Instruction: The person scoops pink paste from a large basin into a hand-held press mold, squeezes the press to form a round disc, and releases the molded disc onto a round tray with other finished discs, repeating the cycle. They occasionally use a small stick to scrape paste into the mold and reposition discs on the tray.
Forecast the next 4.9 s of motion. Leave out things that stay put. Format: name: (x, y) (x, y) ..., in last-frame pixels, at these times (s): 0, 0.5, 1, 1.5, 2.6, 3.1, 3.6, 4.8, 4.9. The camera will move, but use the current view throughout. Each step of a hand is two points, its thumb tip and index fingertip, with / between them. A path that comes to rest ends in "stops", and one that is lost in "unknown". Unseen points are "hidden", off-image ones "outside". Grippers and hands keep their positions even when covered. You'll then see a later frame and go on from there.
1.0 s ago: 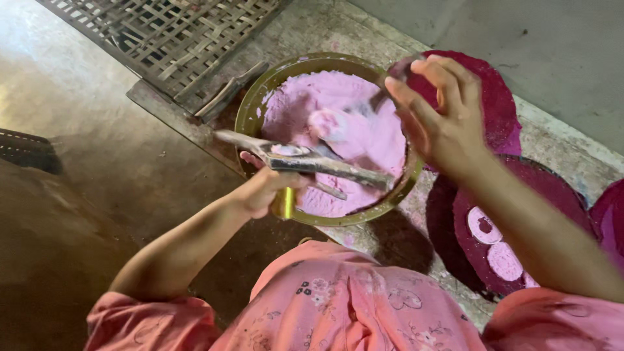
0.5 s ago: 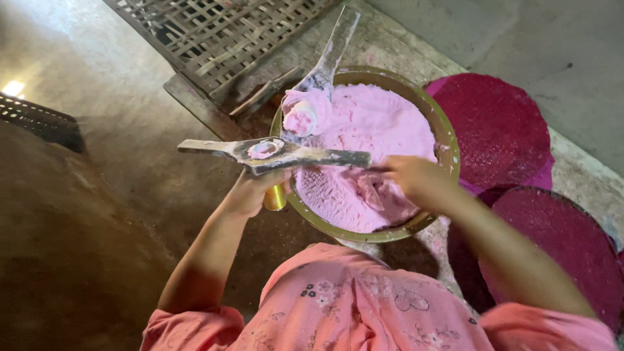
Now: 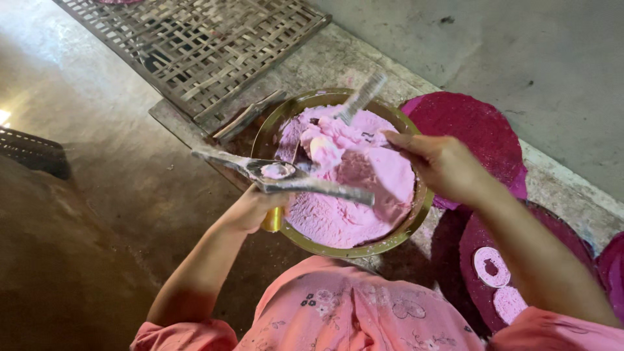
wooden press mold with brass cylinder: (277, 175) (305, 146) (285, 144) (310, 186) (300, 160) (296, 157) (310, 180) (287, 154) (298, 168)
wooden-handled plunger with white piston: (330, 134) (317, 95) (304, 100) (340, 158) (309, 112) (309, 111) (338, 146) (304, 107) (321, 123)
small thin scraping knife: (352, 179) (359, 160) (384, 182) hidden (348, 137) (349, 134) (339, 182) (351, 192) (347, 184)
left hand: (291, 196)/(294, 189) (330, 159)/(329, 157) (305, 156)/(295, 129) (320, 192)/(321, 168) (313, 163)/(303, 138) (312, 163)/(291, 123) (327, 184)/(320, 146) (290, 152)/(277, 118) (303, 152)/(288, 119)
right hand: (400, 159)/(390, 133) (366, 170)/(364, 149) (399, 193)/(383, 178) (370, 207)/(353, 185) (374, 171)/(372, 148) (394, 156)/(393, 136) (374, 199)/(350, 175) (371, 210)/(355, 197) (374, 193)/(361, 191)

